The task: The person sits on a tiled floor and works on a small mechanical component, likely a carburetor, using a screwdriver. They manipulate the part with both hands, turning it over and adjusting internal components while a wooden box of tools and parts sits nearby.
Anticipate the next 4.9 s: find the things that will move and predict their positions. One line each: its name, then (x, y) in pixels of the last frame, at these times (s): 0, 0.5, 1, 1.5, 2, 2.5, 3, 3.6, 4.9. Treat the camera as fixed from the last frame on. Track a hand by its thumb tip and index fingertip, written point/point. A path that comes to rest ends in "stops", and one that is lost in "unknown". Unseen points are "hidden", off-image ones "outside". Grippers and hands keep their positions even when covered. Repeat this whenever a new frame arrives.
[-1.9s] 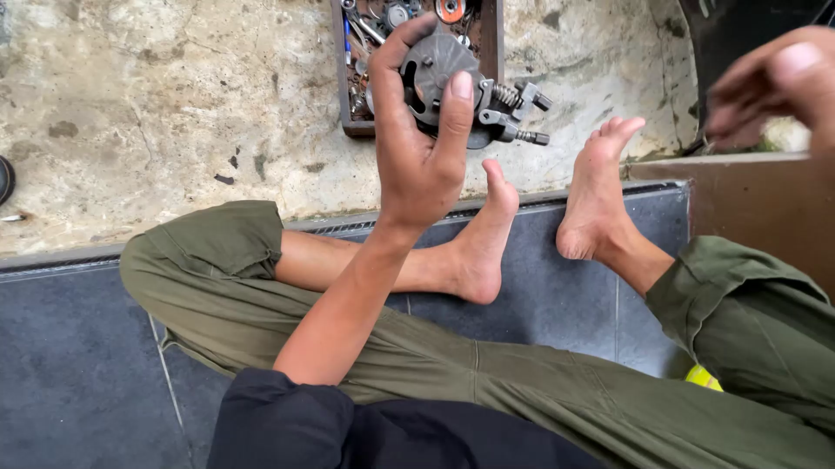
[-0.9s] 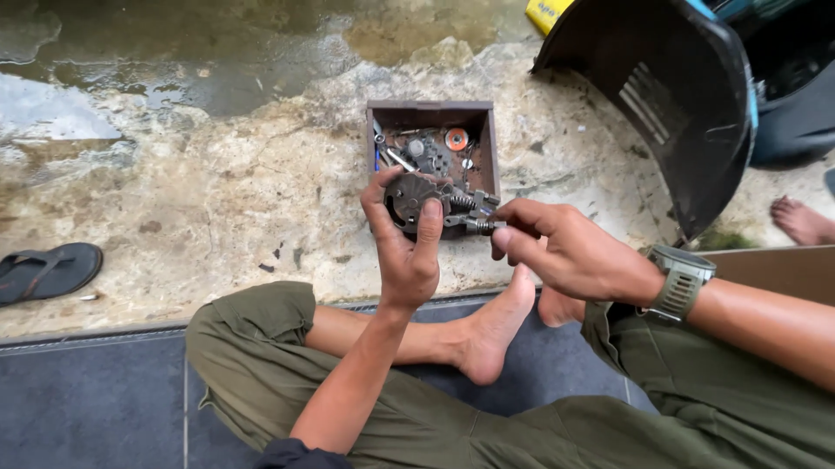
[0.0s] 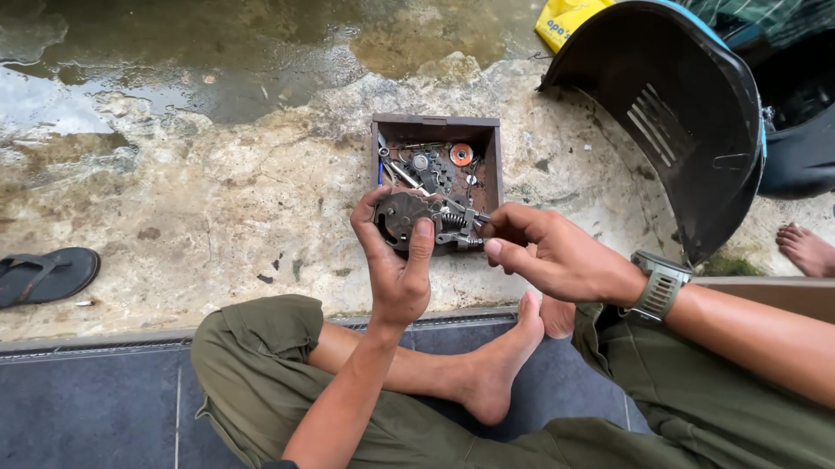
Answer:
metal carburetor-like part with springs: (424, 223) (414, 216) (433, 230) (446, 238) (444, 218) (439, 213) (451, 216) (449, 214) (463, 218)
left hand: (418, 225)/(384, 190) (416, 218)/(381, 184) (435, 230)/(400, 195) (452, 241)/(411, 204) (439, 223)/(405, 183) (434, 217)/(404, 176) (448, 220)/(420, 179) (443, 217)/(418, 178) (461, 225)/(431, 184)
right hand: (492, 244)/(485, 249) (483, 224)/(484, 263) (499, 248)/(502, 262) (511, 259)/(518, 278) (509, 241)/(510, 262) (512, 228)/(518, 268) (522, 229)/(530, 268) (515, 237)/(524, 261) (528, 223)/(534, 266)

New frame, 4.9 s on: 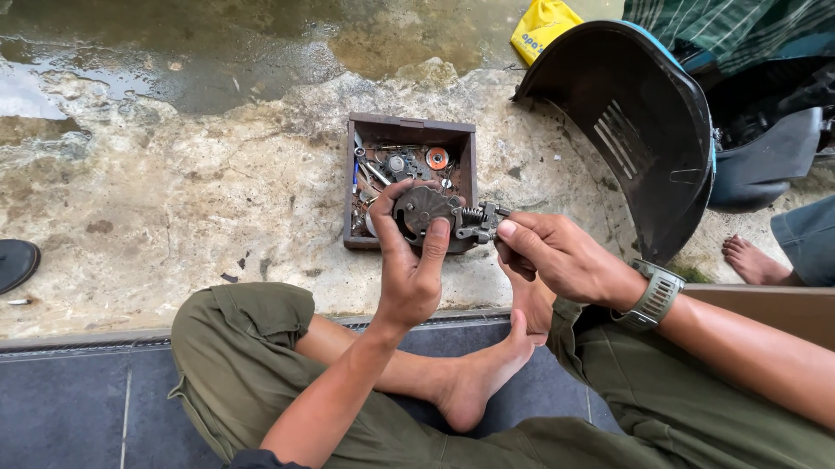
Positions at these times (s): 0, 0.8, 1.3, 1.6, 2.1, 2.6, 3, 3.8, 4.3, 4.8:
right hand: (503, 225)/(507, 267) (510, 216)/(520, 253) (510, 218)/(509, 258) (501, 218)/(514, 261) (504, 216)/(513, 262) (502, 218)/(508, 259) (498, 211)/(505, 252) stops

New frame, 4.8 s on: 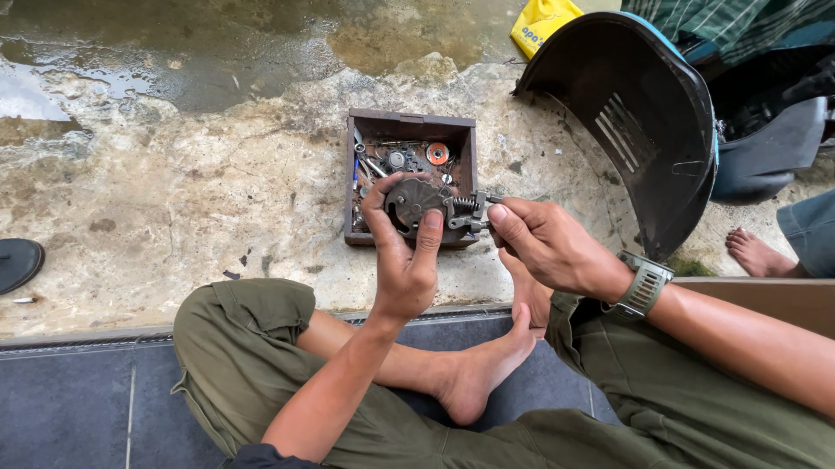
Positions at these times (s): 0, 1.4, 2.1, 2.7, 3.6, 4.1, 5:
right hand: (497, 205)/(501, 246) (493, 204)/(504, 242) (502, 203)/(512, 240) (509, 201)/(494, 215) (487, 225)/(484, 243) (498, 220)/(501, 249) (496, 235)/(487, 253)

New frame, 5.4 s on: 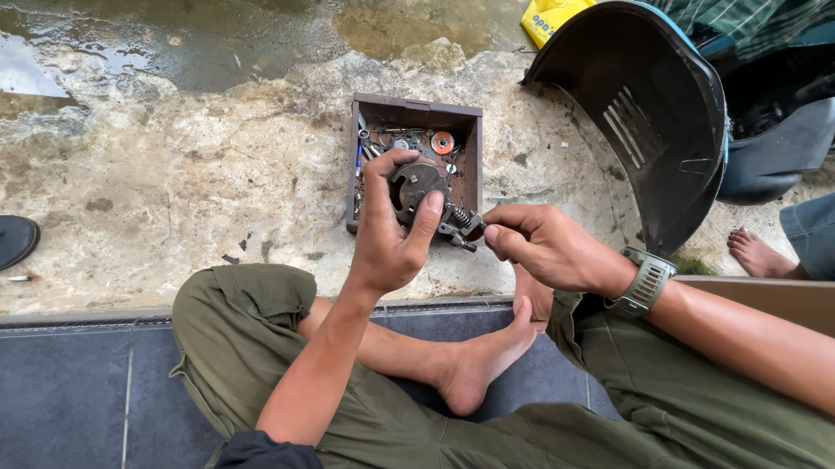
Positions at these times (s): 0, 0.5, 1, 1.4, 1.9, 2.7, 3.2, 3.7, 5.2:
metal carburetor-like part with springs: (429, 199) (434, 197) (435, 196) (429, 185) (337, 172) (373, 192) (411, 211) (422, 233) (419, 252)
toothbrush with blue-tipped handle: hidden hidden hidden hidden (443, 198) (469, 183) (518, 177) (496, 226) (479, 238)
left hand: (434, 196)/(414, 154) (431, 191)/(412, 155) (436, 191)/(423, 148) (427, 179)/(411, 132) (322, 159)/(301, 140) (332, 170)/(368, 157) (384, 196)/(409, 174) (389, 210)/(430, 198) (392, 210)/(448, 223)
right hand: (493, 231)/(479, 246) (477, 246)/(488, 281) (492, 226)/(486, 252) (488, 215)/(485, 220) (428, 164)/(431, 160) (472, 198)/(478, 192) (535, 194)/(521, 166) (496, 235)/(487, 219) (484, 245)/(475, 235)

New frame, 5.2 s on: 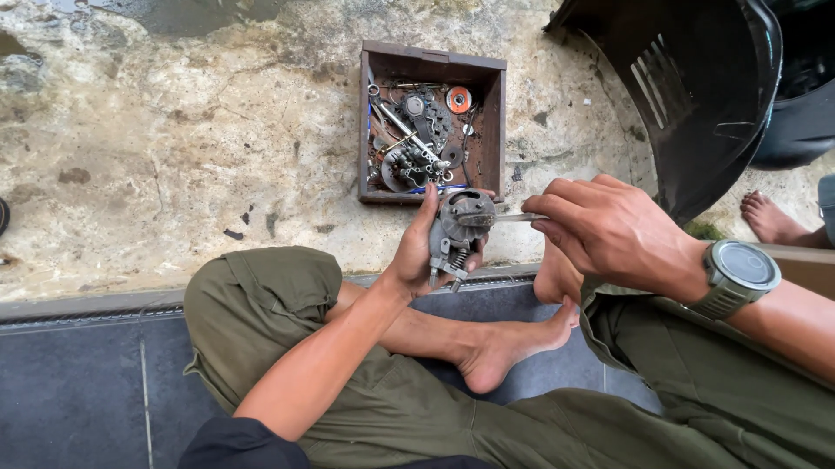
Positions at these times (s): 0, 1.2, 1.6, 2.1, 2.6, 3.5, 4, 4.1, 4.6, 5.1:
metal carburetor-like part with springs: (461, 231) (502, 238) (495, 241) (491, 242) (496, 255) (491, 248) stops
toothbrush with blue-tipped handle: (530, 216) (563, 246) (550, 242) (549, 237) (535, 265) (562, 238) (553, 256) (558, 238) (552, 251) (558, 236)
left hand: (431, 184)/(492, 198) (472, 199)/(523, 213) (472, 200)/(505, 212) (466, 198)/(502, 212) (472, 208)/(510, 218) (468, 204)/(494, 215) (463, 201)/(486, 206) (464, 203)/(487, 208) (464, 204)/(490, 208) (466, 205)/(501, 208)
right hand: (540, 226)/(528, 213) (589, 256)/(565, 244) (579, 250)/(553, 237) (577, 254)/(560, 235) (567, 284)/(561, 263) (596, 252)/(573, 233) (563, 275)/(563, 255) (590, 249)/(567, 234) (568, 270)/(563, 248) (595, 247)/(575, 240)

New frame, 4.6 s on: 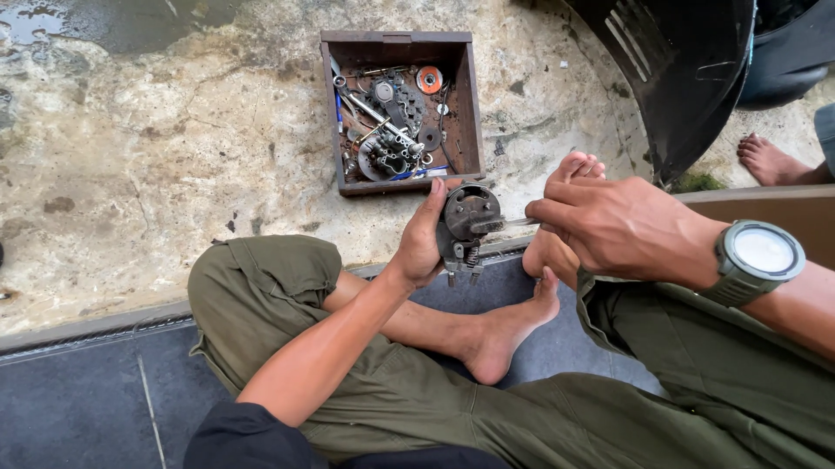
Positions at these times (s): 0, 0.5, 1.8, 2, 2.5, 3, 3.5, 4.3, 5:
metal carburetor-like part with springs: (468, 224) (466, 224) (462, 216) (462, 214) (467, 213) (464, 214) (474, 228) (483, 236) (476, 236)
toothbrush with blue-tipped handle: (530, 220) (534, 204) (531, 202) (540, 193) (528, 207) (536, 194) (536, 199) (541, 199) (528, 199)
left hand: (436, 184)/(465, 185) (436, 184)/(474, 183) (439, 199)/(476, 193) (440, 197)/(476, 189) (449, 202)/(477, 188) (450, 204)/(479, 189) (496, 266)/(492, 204) (510, 257)/(491, 211) (503, 255)/(484, 208)
right hand: (545, 237)/(539, 216) (570, 211)/(550, 206) (583, 214)/(538, 193) (593, 209)/(541, 183) (557, 213)/(524, 194) (574, 210)/(538, 185) (543, 208)/(535, 191) (568, 209)/(536, 192) (524, 230)/(522, 206)

